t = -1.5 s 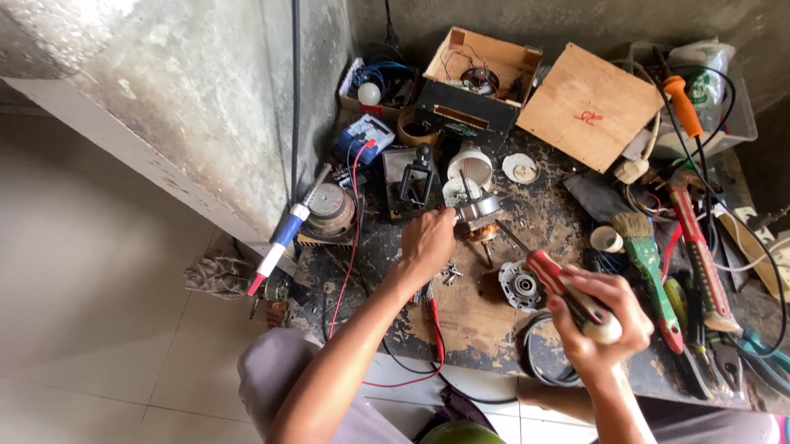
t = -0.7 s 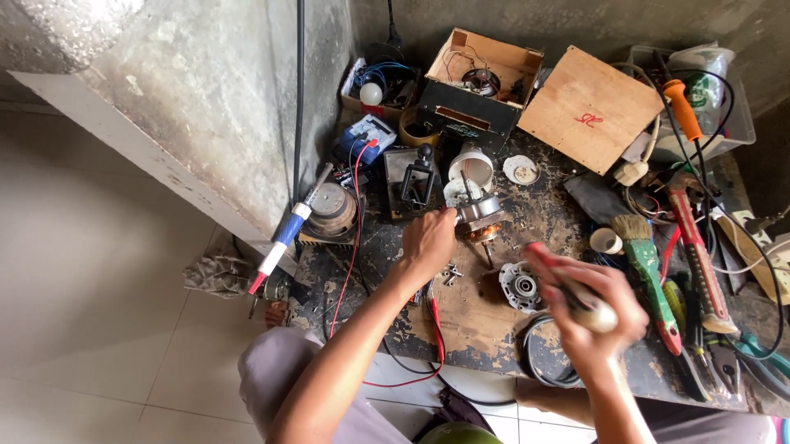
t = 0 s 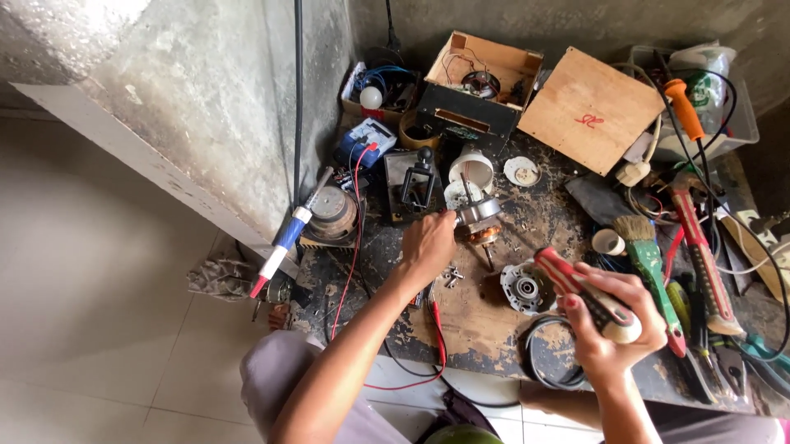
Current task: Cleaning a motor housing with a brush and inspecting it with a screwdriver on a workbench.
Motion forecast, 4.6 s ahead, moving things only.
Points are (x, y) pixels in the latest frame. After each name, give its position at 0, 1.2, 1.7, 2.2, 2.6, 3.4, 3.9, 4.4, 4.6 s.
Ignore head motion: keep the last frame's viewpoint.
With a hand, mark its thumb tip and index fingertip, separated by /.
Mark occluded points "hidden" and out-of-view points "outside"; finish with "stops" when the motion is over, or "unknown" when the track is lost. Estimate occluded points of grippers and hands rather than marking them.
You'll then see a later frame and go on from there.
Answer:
red and cream handled screwdriver: (573, 284) (547, 279) (546, 278) (565, 281) (565, 282) (544, 282) (543, 281) (543, 287) (562, 281)
right hand: (568, 296)/(594, 273) (540, 291)/(559, 271) (534, 292)/(555, 270) (557, 294)/(582, 275) (557, 293)/(584, 274) (534, 300)/(555, 277) (534, 297)/(554, 276) (536, 302)/(557, 282) (558, 295)/(587, 279)

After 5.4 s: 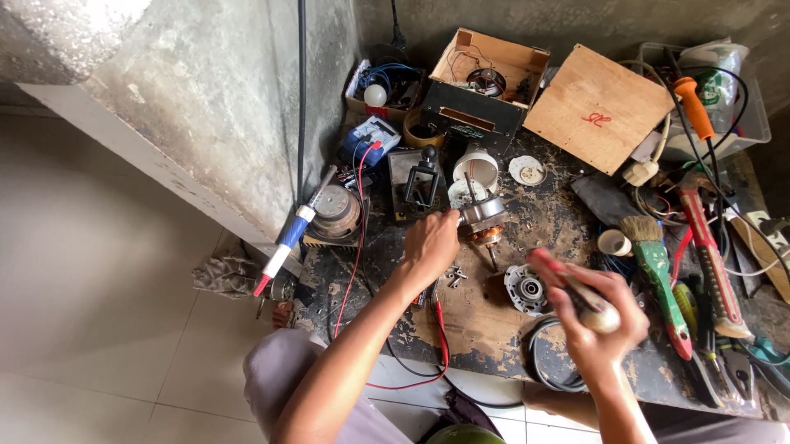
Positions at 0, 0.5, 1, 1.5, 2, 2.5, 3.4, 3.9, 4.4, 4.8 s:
red and cream handled screwdriver: (563, 279) (553, 285) (555, 283) (554, 286) (551, 282) (554, 287) (550, 290) (554, 284) (550, 287) (565, 288)
right hand: (554, 288)/(575, 269) (546, 303)/(568, 278) (547, 300)/(570, 279) (546, 304)/(569, 280) (545, 300)/(567, 277) (550, 303)/(577, 281) (545, 306)/(569, 283) (548, 298)/(573, 276) (544, 306)/(569, 283) (564, 303)/(591, 283)

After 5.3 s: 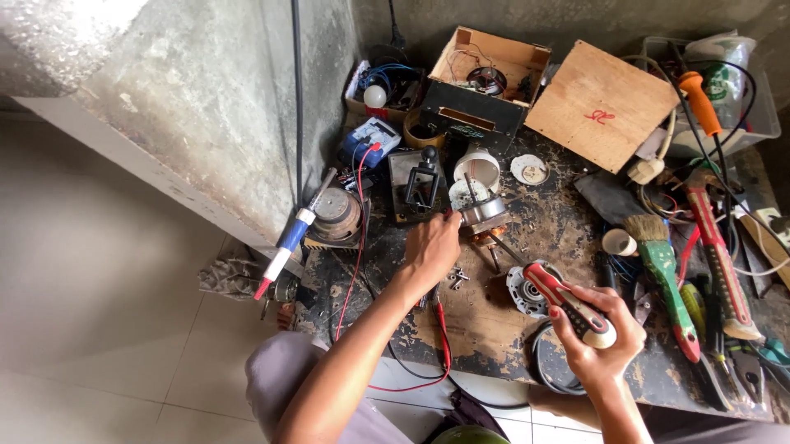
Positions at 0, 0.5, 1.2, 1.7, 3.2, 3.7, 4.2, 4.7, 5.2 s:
red and cream handled screwdriver: (555, 292) (563, 291) (572, 294) stops
right hand: (552, 310)/(576, 287) (561, 305)/(585, 285) (570, 307)/(598, 287) (560, 306)/(585, 287) (564, 307)/(591, 290) stops

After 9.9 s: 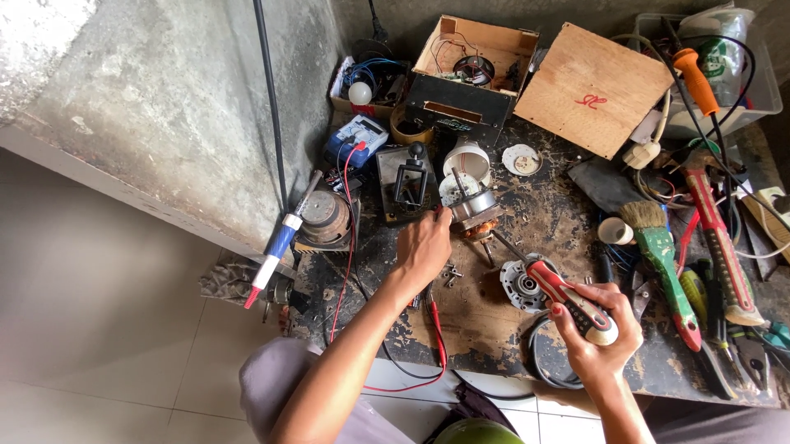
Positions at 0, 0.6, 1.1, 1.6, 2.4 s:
right hand: (553, 307)/(577, 287) (568, 314)/(599, 299) (559, 304)/(585, 281) (552, 296)/(578, 275) (565, 304)/(596, 287)

